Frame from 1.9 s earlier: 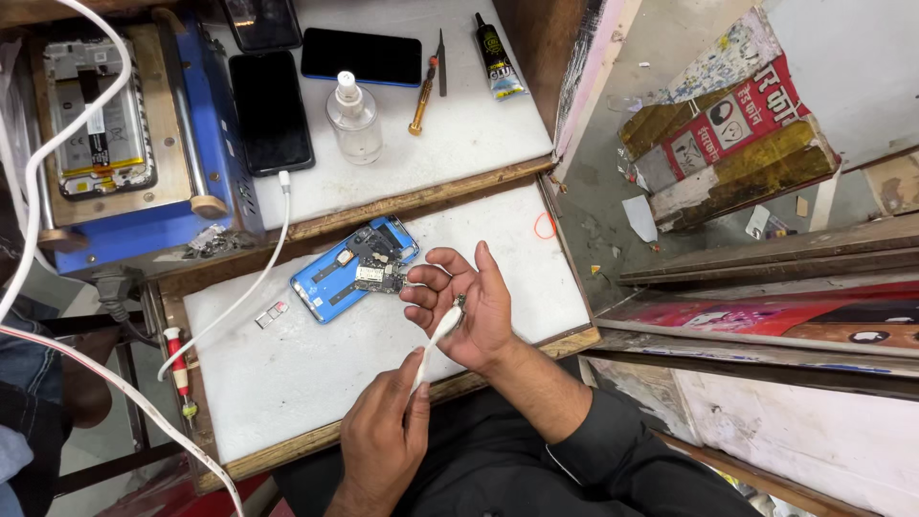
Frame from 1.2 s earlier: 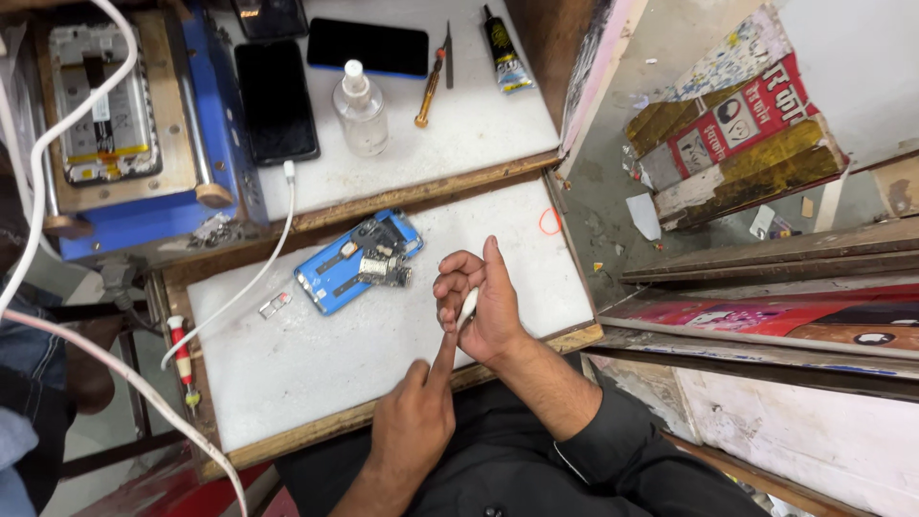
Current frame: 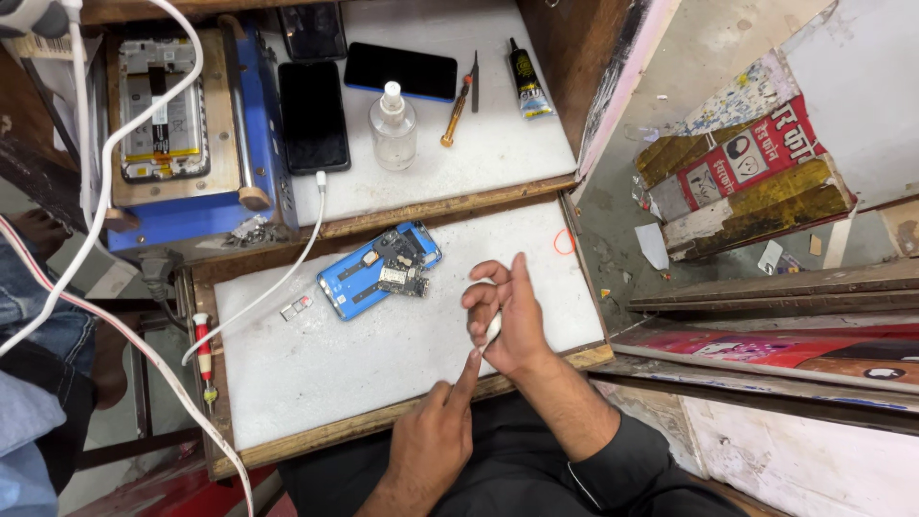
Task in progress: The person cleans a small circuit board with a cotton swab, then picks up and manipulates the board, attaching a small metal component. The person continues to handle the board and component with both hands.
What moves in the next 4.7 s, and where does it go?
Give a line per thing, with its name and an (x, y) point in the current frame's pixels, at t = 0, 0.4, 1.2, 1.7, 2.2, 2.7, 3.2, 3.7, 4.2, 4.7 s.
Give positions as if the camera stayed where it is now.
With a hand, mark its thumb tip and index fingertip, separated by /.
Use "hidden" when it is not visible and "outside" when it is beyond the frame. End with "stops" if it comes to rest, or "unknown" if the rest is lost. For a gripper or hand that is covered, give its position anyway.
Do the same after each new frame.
white toothbrush: (485, 343) (486, 331) (482, 354) (489, 343) (487, 349) (484, 335) (483, 350) (479, 350) (442, 362) (454, 345)
small narrow circuit board: (494, 324) (490, 332) (508, 314) (501, 321) (493, 327) (486, 334) (483, 332) (479, 330) (475, 328) (468, 339)
left hand: (467, 402)/(476, 350) (466, 404)/(474, 348) (466, 411)/(475, 358) (469, 400)/(478, 349) (466, 407)/(479, 355) (465, 404)/(472, 349) (463, 412)/(472, 356) (457, 411)/(467, 355) (444, 384)/(433, 364) (463, 359)/(449, 343)
right hand: (523, 255)/(479, 275) (520, 260)/(478, 282) (553, 245)/(497, 261) (546, 249)/(486, 267) (551, 250)/(493, 269) (525, 256)/(476, 282) (538, 257)/(488, 280) (531, 256)/(482, 281) (543, 256)/(482, 251) (522, 271)/(457, 269)

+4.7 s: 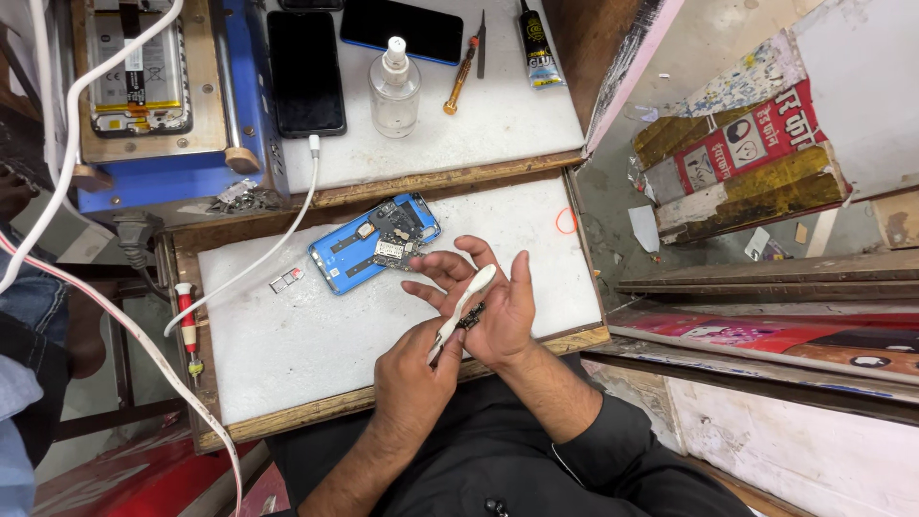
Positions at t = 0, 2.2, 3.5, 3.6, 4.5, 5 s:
white toothbrush: (451, 322) (266, 307) (266, 307) (266, 307) (295, 294) (280, 331)
small narrow circuit board: (470, 317) (333, 262) stops
black phone motherboard: (398, 254) (398, 254) (398, 254) (398, 254) (387, 255) (409, 305)
phone frame with battery: (138, 63) outside (130, 55) (145, 119) stops
left hand: (460, 335)/(446, 319) (146, 90)/(96, 58) (206, 124)/(145, 79) (227, 175)/(188, 147) (288, 326)/(279, 301) (260, 352)/(264, 329)
right hand: (525, 248)/(458, 243) outside (446, 326)/(445, 326) (448, 326)/(446, 325) (411, 268)/(405, 239) (430, 326)/(426, 284)

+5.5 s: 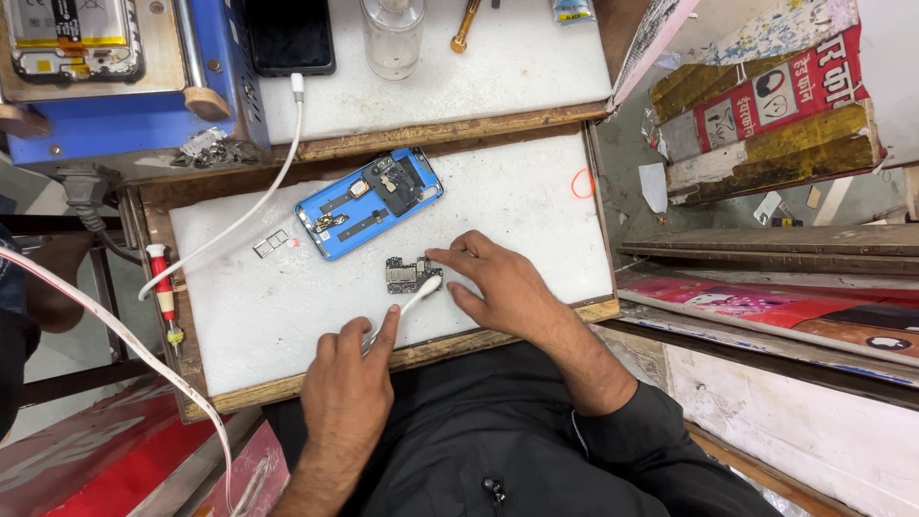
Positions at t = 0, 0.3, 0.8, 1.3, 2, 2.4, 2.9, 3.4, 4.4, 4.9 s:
white toothbrush: (402, 310) (408, 309) (415, 300) (415, 315) (415, 317) (413, 322) (268, 292) (275, 338) stops
black phone motherboard: (412, 274) (413, 276) (413, 282) (414, 276) (415, 277) (411, 280) (414, 277) (428, 310) (442, 380) (467, 373)
left hand: (376, 356)/(393, 312) (382, 356)/(401, 310) (400, 355)/(403, 312) (403, 364)/(405, 317) (401, 370)/(402, 324) (398, 380)/(400, 332) (248, 331)/(248, 297) (415, 334)/(403, 287) (411, 388)/(408, 376) (447, 423)/(434, 387)
right hand: (453, 289)/(429, 251) (465, 275)/(430, 254) (459, 276)/(428, 260) (460, 269)/(430, 253) (460, 270)/(431, 256) (459, 272)/(430, 256) (437, 295)/(429, 255) (460, 313)/(454, 296) (455, 400)/(454, 355) (486, 381)/(470, 323)

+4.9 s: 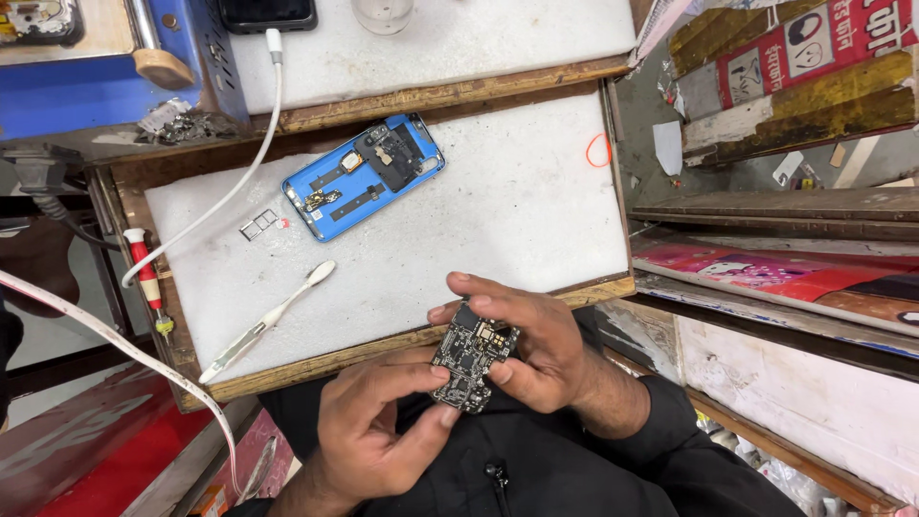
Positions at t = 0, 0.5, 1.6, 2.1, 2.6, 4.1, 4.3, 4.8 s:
black phone motherboard: (472, 358) (470, 329) (469, 346) (475, 345) (451, 360) (458, 350) (456, 354) (461, 374)
left hand: (450, 409)/(438, 372) (463, 377)/(437, 339) (469, 407)/(439, 360) (469, 397)/(439, 347) (437, 386)/(426, 353) (436, 387)/(431, 350) (440, 392)/(429, 351) (464, 418)/(435, 380)
right hand: (493, 365)/(476, 304) (496, 334)/(474, 277) (498, 345)/(461, 290) (505, 346)/(477, 292) (475, 355)/(459, 325) (500, 338)/(479, 352) stops

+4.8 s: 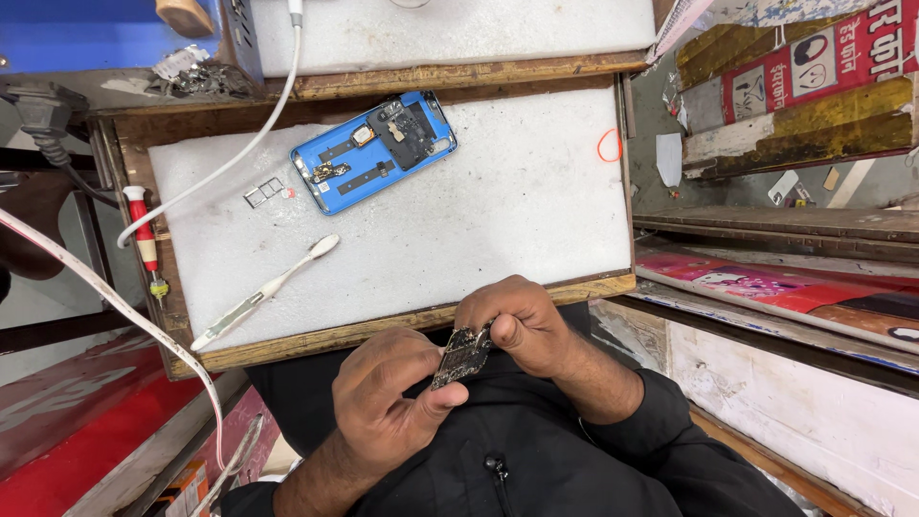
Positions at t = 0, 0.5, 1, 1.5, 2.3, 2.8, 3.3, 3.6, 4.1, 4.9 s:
black phone motherboard: (462, 356) (465, 355) (461, 355) (453, 281) (457, 236) (458, 235) (456, 243) (457, 242) (456, 241) (464, 242)
left hand: (465, 399)/(437, 361) (468, 403)/(441, 358) (468, 405)/(440, 355) (441, 302)/(428, 287) (196, 158)/(180, 144) (205, 132)/(186, 130) (173, 117)/(161, 112) (164, 105)/(150, 106) (195, 102)/(212, 79) (302, 223)/(299, 217)
right hand: (504, 330)/(481, 342) (501, 327)/(475, 344) (492, 324)/(457, 351) (458, 290)/(442, 274) (462, 253)/(467, 208) (459, 251)/(473, 194) (461, 251)/(468, 206) (461, 252)/(469, 208) (461, 251)/(469, 208) (467, 246)/(484, 224)

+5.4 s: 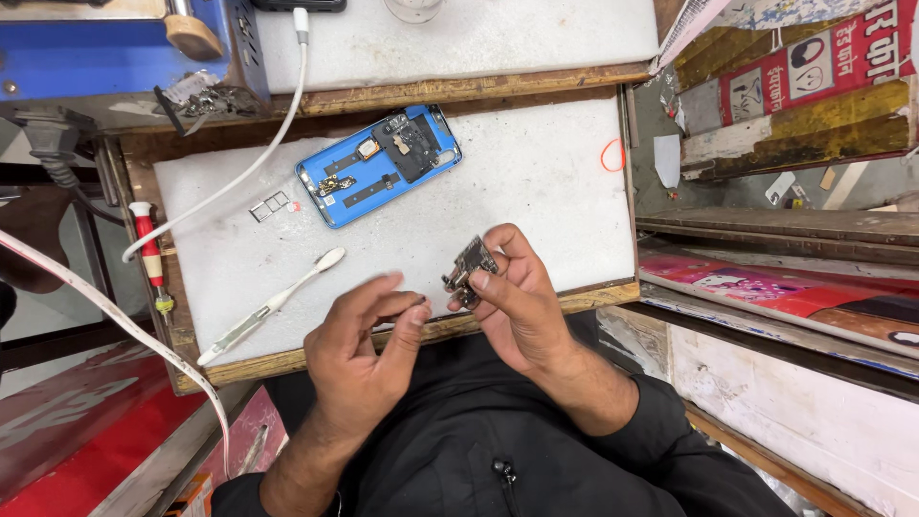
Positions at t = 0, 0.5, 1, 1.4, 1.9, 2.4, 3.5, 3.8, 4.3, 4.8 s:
black phone motherboard: (470, 271) (474, 280) (475, 286) (483, 292) (486, 299) (489, 302) (483, 311) (482, 313) (477, 315) (472, 314)
tiny metal component: (425, 302) (441, 293) (449, 289) (459, 295) (462, 301) (465, 301) (460, 315) (462, 314) (458, 313) (453, 313)
left hand: (417, 312)/(401, 288) (433, 302)/(427, 292) (442, 298)/(433, 288) (451, 305)/(445, 297) (457, 313)/(449, 308) (459, 310)/(451, 312) (450, 328)/(444, 319) (452, 326)/(449, 316) (450, 322)/(450, 314) (444, 322)/(441, 314)
right hand: (479, 276)/(486, 251) (472, 290)/(485, 274) (467, 300)/(484, 285) (476, 308)/(495, 283) (474, 316)/(501, 299) (475, 316)/(499, 304) (477, 325)/(494, 308) (476, 323)/(492, 310) (472, 324)/(489, 312) (467, 324)/(485, 312)

